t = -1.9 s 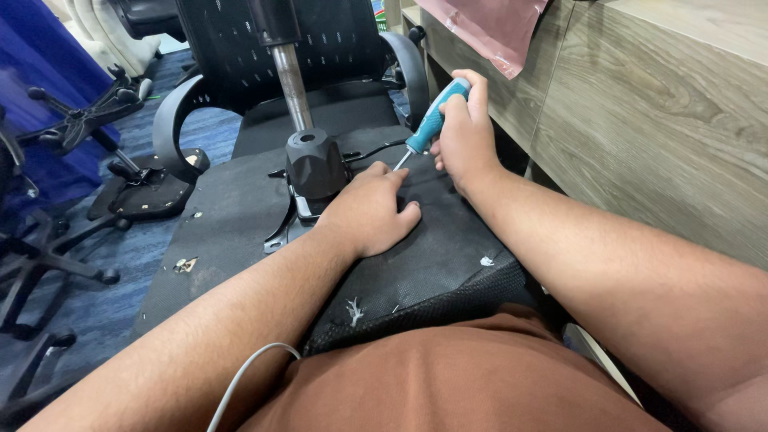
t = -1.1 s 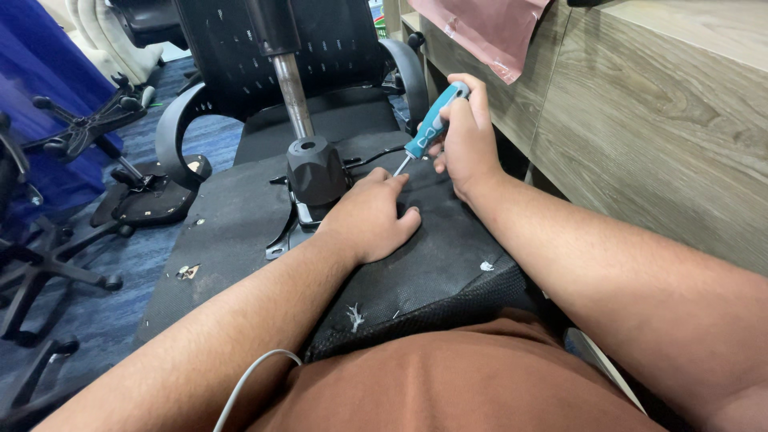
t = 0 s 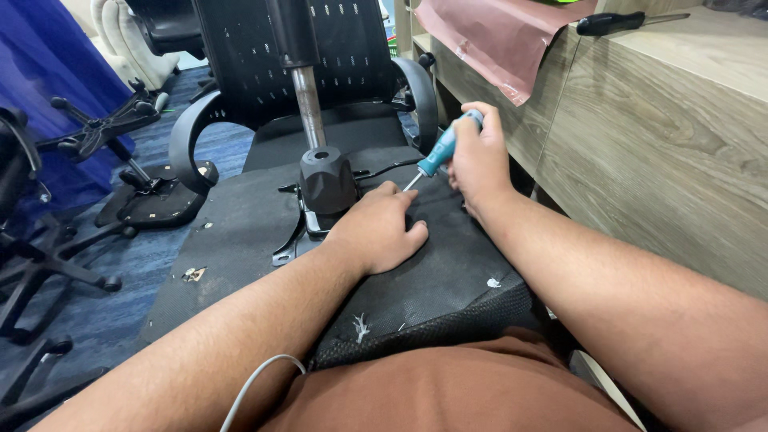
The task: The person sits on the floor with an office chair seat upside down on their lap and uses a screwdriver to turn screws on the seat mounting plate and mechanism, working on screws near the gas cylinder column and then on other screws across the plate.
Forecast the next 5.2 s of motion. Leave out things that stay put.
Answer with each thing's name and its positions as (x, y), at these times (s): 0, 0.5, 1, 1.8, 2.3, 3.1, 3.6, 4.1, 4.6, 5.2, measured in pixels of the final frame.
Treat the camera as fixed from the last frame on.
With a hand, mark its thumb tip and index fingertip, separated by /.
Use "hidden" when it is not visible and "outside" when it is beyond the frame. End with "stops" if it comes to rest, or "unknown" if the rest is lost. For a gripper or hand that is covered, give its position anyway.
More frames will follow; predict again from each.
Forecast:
right hand: (460, 121)/(460, 110) (457, 128)/(461, 119) (439, 112)/(459, 104) (448, 118)/(463, 116) (448, 131)/(462, 116) (463, 126)/(462, 109) (459, 124)/(461, 121) (439, 132)/(461, 123) (460, 128)/(461, 113) (458, 132)/(462, 127)

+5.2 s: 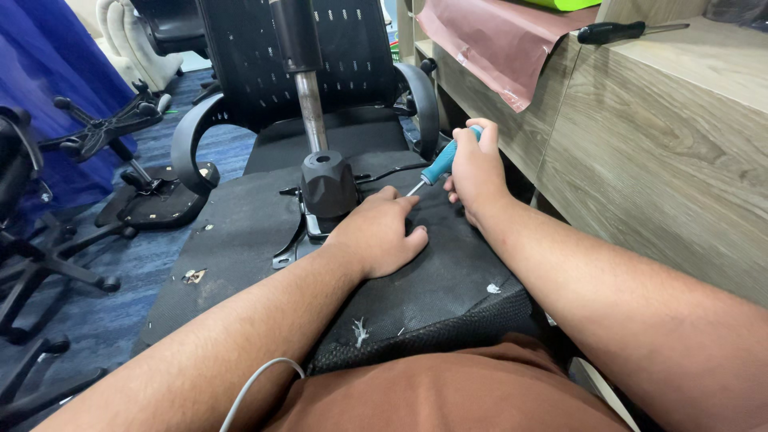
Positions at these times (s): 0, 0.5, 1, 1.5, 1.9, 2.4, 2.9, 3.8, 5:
right hand: (461, 135)/(465, 130) (450, 119)/(462, 118) (442, 127)/(465, 104) (463, 132)/(465, 108) (463, 134)/(464, 111) (450, 127)/(462, 123) (448, 134)/(464, 121) (445, 128)/(462, 108) (444, 126)/(464, 111)

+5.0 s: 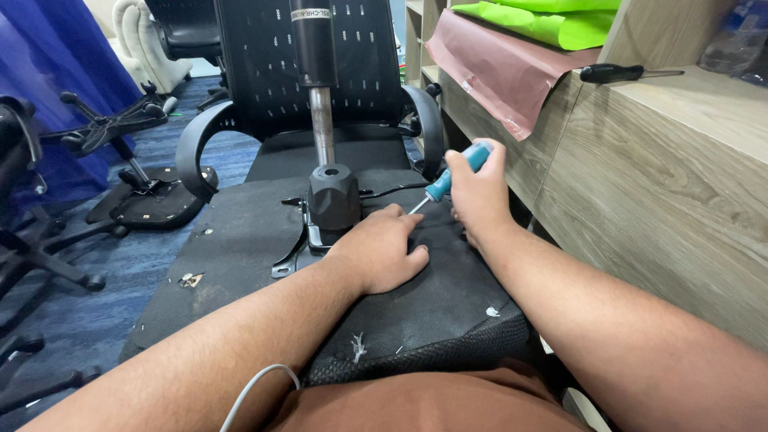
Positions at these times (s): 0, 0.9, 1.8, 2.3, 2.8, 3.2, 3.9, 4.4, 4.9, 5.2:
teal-handled screwdriver: (444, 182) (447, 170) (439, 122) (387, 100) (372, 97) (364, 84) (356, 80) stops
left hand: (422, 251)/(416, 218) (423, 221)/(432, 174) (362, 190)/(347, 178) (363, 180)/(347, 165) (350, 168)/(349, 161) (347, 165)/(347, 162) stops
right hand: (454, 152)/(473, 139) (466, 158)/(471, 134) (473, 96)/(503, 69) (403, 61)/(426, 29) (374, 51)/(396, 45) (375, 36)/(373, 10) (337, 3)/outside (352, 12)/outside (361, 25)/(359, 0) (347, 19)/outside

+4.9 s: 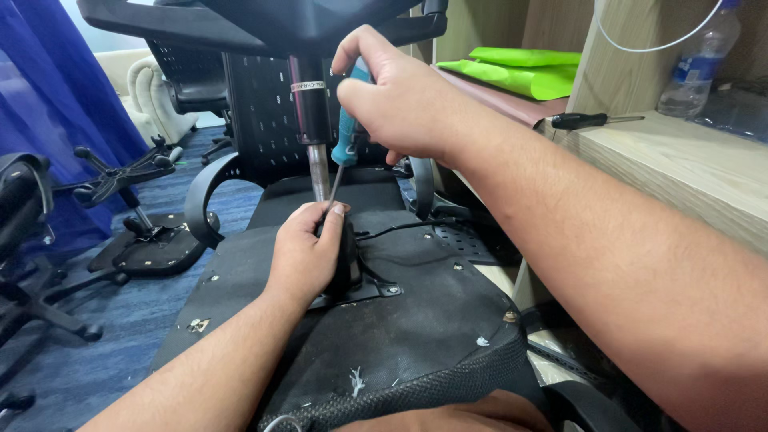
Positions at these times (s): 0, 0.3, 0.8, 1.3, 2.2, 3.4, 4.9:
right hand: (351, 98)/(348, 77) (338, 95)/(345, 79) (347, 100)/(342, 76) (348, 95)/(338, 73) (358, 94)/(360, 86) (334, 88)/(342, 67) (345, 91)/(350, 82)

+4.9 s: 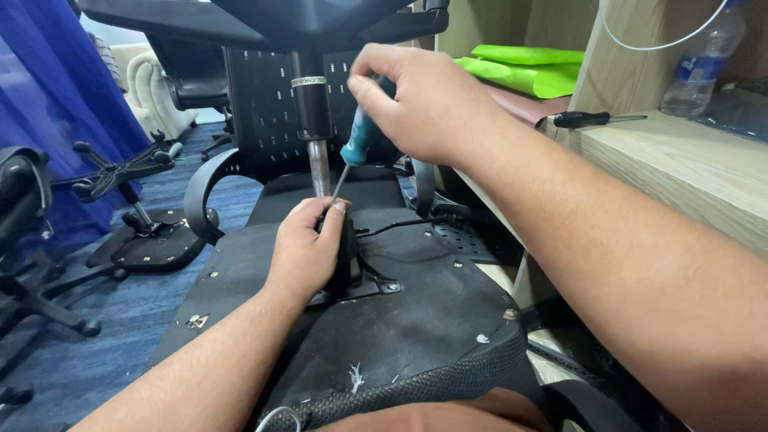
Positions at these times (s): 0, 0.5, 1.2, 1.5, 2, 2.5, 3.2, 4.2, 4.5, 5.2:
teal-handled screwdriver: (358, 142) (354, 139) (359, 145) (359, 143) (361, 145) (362, 145) (364, 147) (359, 142) (355, 135) (374, 67)
left hand: (339, 207)/(343, 206) (338, 208)/(342, 206) (338, 208)/(343, 207) (339, 208)/(342, 207) (339, 207)/(344, 206) (339, 208)/(344, 206) (340, 208)/(343, 208) (349, 212)/(334, 188) (383, 217)/(345, 161) (351, 190)/(330, 56)
right hand: (349, 86)/(354, 77) (367, 104)/(361, 82) (350, 84)/(369, 89) (364, 95)/(370, 89) (333, 77)/(357, 69) (362, 93)/(366, 86) (352, 83)/(372, 79) (338, 83)/(362, 70) (361, 87)/(361, 71) (356, 81)/(358, 62)

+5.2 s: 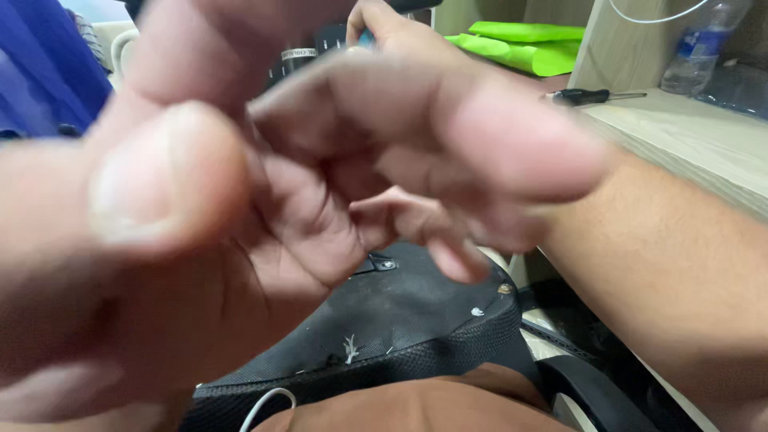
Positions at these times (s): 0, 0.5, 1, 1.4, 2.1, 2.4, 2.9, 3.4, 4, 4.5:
teal-handled screwdriver: (365, 41) (346, 105) (351, 108) (349, 110) (346, 112) stops
left hand: (335, 157)/(315, 23) (396, 234)/(409, 80) (406, 245)/(440, 96) (417, 247)/(459, 104) (338, 166)/(420, 65) (321, 114)/(306, 74) (336, 184)/(342, 171) stops
right hand: (346, 56)/(349, 36) (349, 55)/(352, 38) (395, 174)/(396, 148) (389, 145)/(395, 120) (342, 78)/(356, 56) (342, 61)/(355, 35) (326, 55)/(346, 31) (323, 64)/(343, 34) (341, 62)/(345, 34) (324, 53)/(341, 27)

